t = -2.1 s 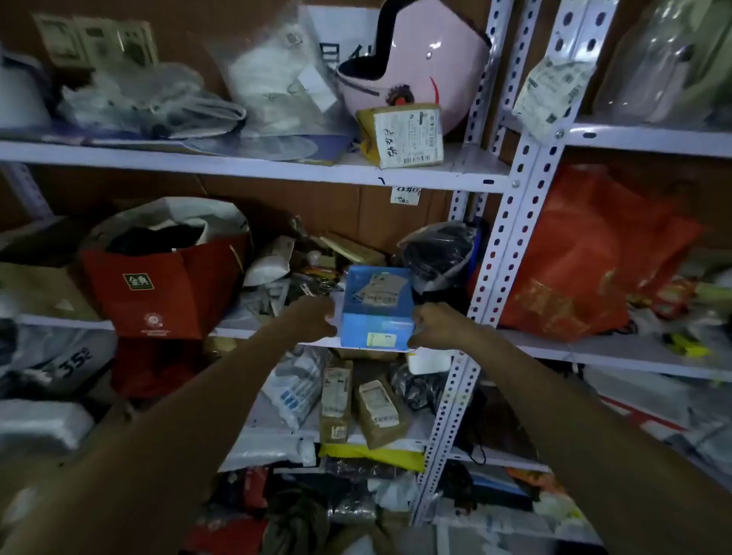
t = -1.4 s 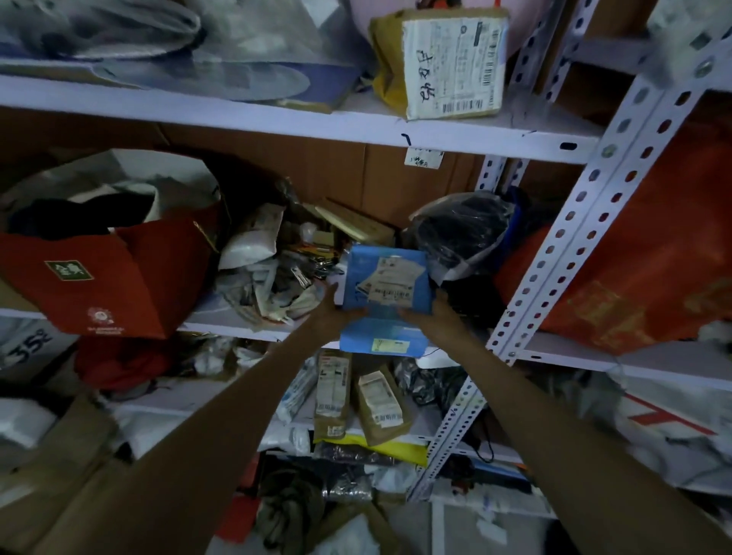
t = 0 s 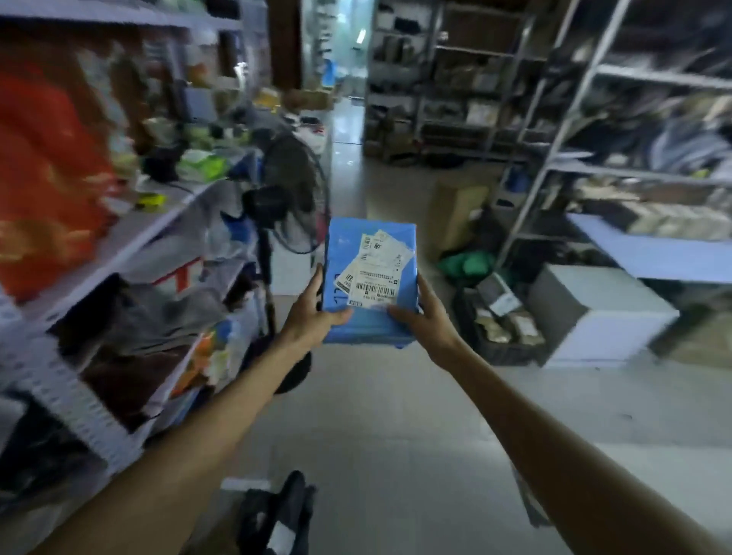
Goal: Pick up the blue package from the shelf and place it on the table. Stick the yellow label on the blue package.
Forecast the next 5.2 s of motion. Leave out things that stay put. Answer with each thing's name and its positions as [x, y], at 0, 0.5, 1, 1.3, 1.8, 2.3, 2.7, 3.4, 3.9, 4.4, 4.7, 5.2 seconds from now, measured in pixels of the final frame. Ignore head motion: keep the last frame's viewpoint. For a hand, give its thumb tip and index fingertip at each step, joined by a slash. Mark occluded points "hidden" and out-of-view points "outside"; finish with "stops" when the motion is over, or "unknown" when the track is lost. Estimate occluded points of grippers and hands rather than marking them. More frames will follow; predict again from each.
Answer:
blue package: [371, 280] [630, 307] [731, 287] outside outside outside outside outside outside outside stops
left hand: [351, 314]/[330, 264] [597, 322]/[591, 280] [700, 291]/[706, 263] outside outside outside outside outside outside outside/[718, 243] stops
right hand: [387, 308]/[400, 272] [643, 336]/[680, 314] outside outside outside outside outside outside outside outside stops

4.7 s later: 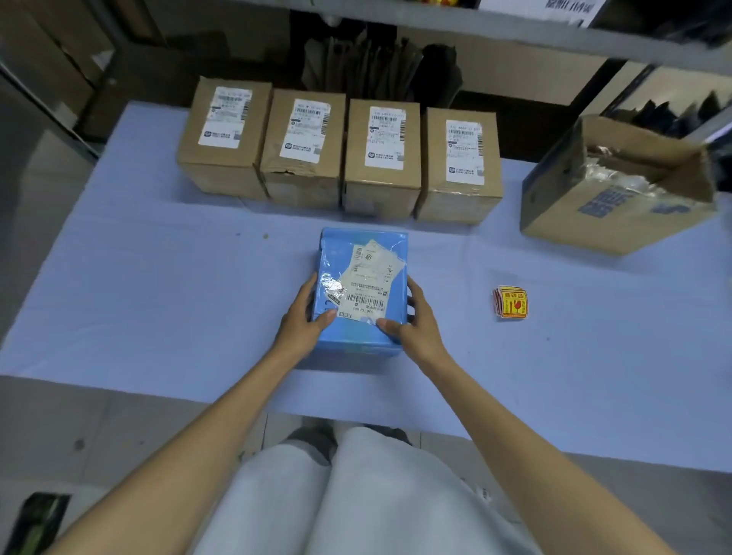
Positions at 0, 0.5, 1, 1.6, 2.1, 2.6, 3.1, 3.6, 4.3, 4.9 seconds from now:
yellow fragile label: hidden hidden [507, 295] [498, 298] [444, 287] [373, 272] [377, 275] [373, 273] [357, 262] hidden
left hand: [337, 310]/[322, 275] [342, 302]/[325, 266] [341, 298]/[326, 265] [342, 298]/[324, 263] [371, 286]/[375, 259] [363, 263]/[374, 255] [356, 253]/[362, 255] [352, 252]/[359, 258] [357, 254]/[351, 238] [376, 259]/[383, 250]
right hand: [374, 319]/[401, 277] [378, 311]/[404, 269] [502, 299]/[518, 298] [515, 320]/[506, 320] [488, 280]/[483, 279] [383, 271]/[386, 259] [390, 265]/[394, 260] [390, 259]/[391, 260] [378, 263]/[373, 269] [382, 252]/[377, 260]

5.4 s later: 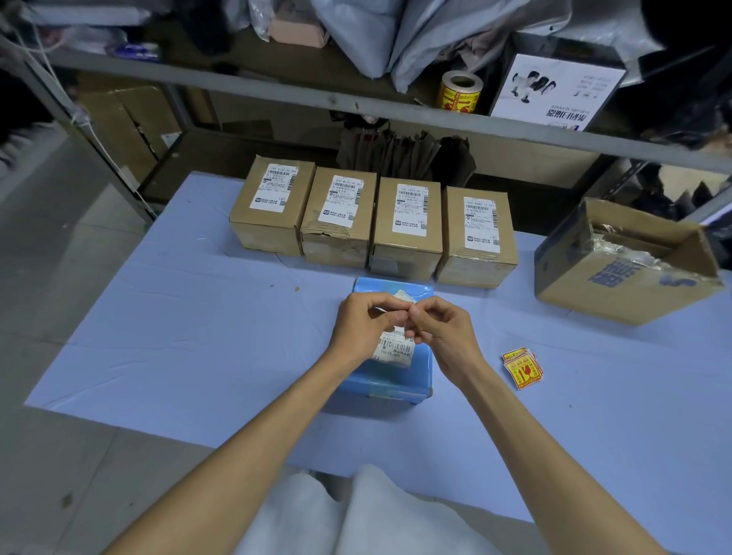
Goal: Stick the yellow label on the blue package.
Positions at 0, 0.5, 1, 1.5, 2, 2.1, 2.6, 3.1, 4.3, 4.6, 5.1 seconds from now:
left hand: [403, 316]/[409, 305] [403, 310]/[410, 300] [402, 306]/[406, 302] [397, 304]/[400, 303] [393, 300]/[396, 306] [393, 299]/[397, 307] [392, 303]/[396, 307] [383, 299]/[391, 291] [398, 311]/[406, 301] [393, 305]/[397, 308] [352, 312]/[377, 302]
right hand: [408, 308]/[411, 316] [406, 303]/[414, 312] [400, 305]/[412, 309] [402, 307]/[404, 305] [403, 305]/[398, 307] [404, 308]/[399, 310] [413, 319]/[412, 310] [408, 314]/[411, 311] [407, 307]/[412, 309] [414, 302]/[418, 307] [425, 310]/[431, 310]

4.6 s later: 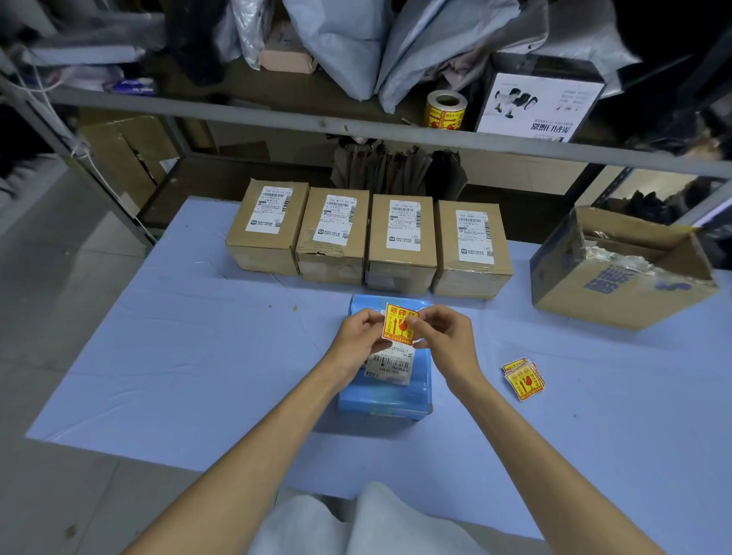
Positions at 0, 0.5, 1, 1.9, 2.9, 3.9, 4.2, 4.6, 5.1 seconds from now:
yellow fragile label: [400, 324] [413, 328] [402, 343] [402, 360] [402, 364] [403, 370] stops
white label backing paper: hidden [354, 333] [368, 339] hidden hidden [373, 362] [377, 364] stops
left hand: [389, 323]/[393, 325] [349, 330]/[372, 320] [390, 328]/[388, 335] [390, 352]/[384, 353] [389, 359]/[381, 357] [386, 361]/[376, 362] [394, 366]/[380, 365] [399, 375]/[389, 363] [397, 373]/[389, 356]
right hand: [409, 318]/[413, 324] [421, 326]/[426, 326] [409, 338]/[417, 339] [410, 358]/[419, 355] [411, 363]/[417, 360] [411, 368]/[418, 365] [412, 373]/[416, 369] [414, 372]/[418, 363] [401, 383]/[412, 371]

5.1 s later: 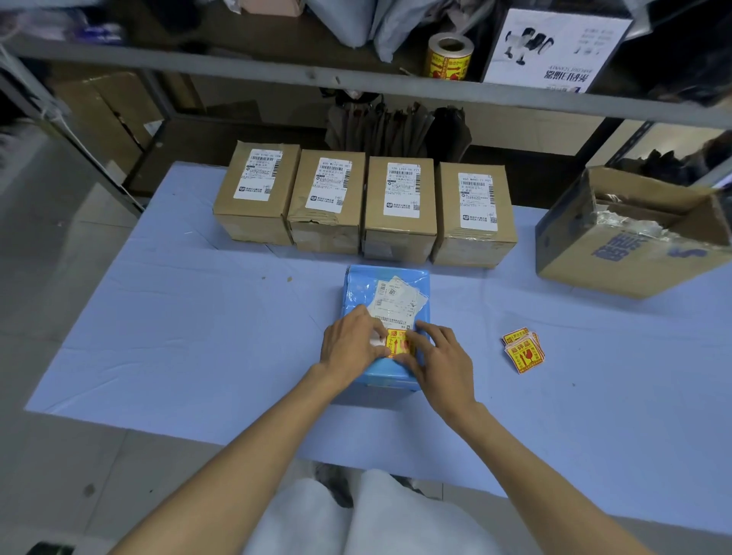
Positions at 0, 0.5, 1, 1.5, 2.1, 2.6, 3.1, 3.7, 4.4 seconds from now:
blue package: [385, 327] [385, 327] [385, 327] [385, 327] [385, 327] [385, 327] [385, 327] [385, 327] [358, 322]
yellow fragile label: [397, 343] [401, 345] [401, 345] [401, 345] [401, 345] [401, 345] [401, 345] [401, 345] [372, 339]
white label backing paper: [377, 340] [405, 284] [413, 274] [407, 273] [435, 264] [545, 272] [659, 183] hidden hidden
left hand: [394, 345]/[385, 328] [400, 282]/[402, 278] [414, 273]/[414, 265] [413, 276]/[413, 269] [434, 255]/[437, 259] [543, 265]/[546, 266] [540, 197]/[554, 188] [448, 236]/[460, 234] [344, 321]/[319, 317]
right hand: [398, 355]/[409, 343] [410, 286]/[412, 281] [414, 280]/[411, 267] [414, 271]/[408, 268] [436, 258]/[444, 260] [550, 266]/[550, 268] [672, 183]/[663, 179] [521, 248]/[515, 242] [374, 336]/[392, 322]

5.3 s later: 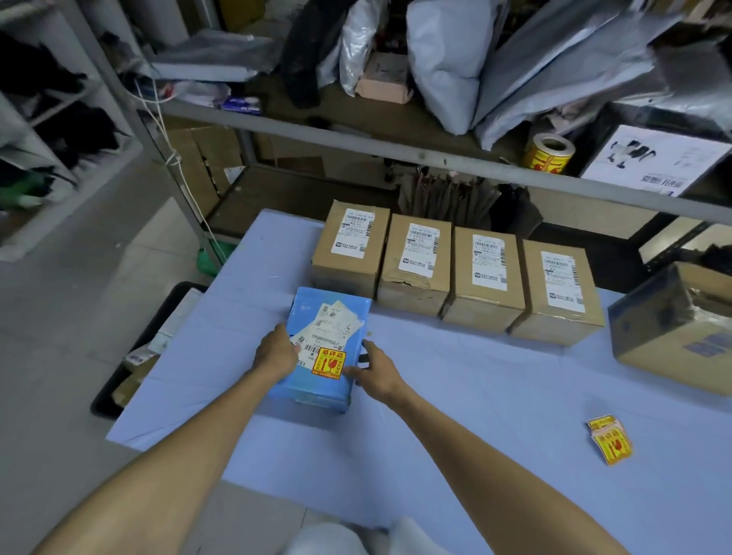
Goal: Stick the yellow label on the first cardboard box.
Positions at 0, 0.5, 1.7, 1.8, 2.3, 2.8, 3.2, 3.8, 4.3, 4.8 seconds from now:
small cardboard box with shipping label: [559, 291] [559, 291] [565, 294] [570, 305] [565, 374] [493, 388] [486, 388] [492, 387] stops
stack of yellow labels: [610, 439] [610, 439] [610, 439] [610, 439] [610, 439] [610, 439] [610, 439] [604, 432] stops
left hand: [295, 344]/[287, 332] [415, 336]/[411, 315] [559, 311]/[540, 288] [559, 317]/[541, 297] [542, 389]/[522, 357] [474, 400]/[454, 362] [464, 398]/[449, 364] [469, 393]/[454, 361] stops
right hand: [346, 371]/[357, 343] [442, 353]/[457, 331] [583, 313]/[591, 311] [589, 326]/[596, 321] [583, 406]/[593, 400] [518, 422]/[529, 387] [507, 405]/[519, 380] [607, 443]/[610, 430] [625, 465]/[609, 449] [637, 482]/[616, 468]

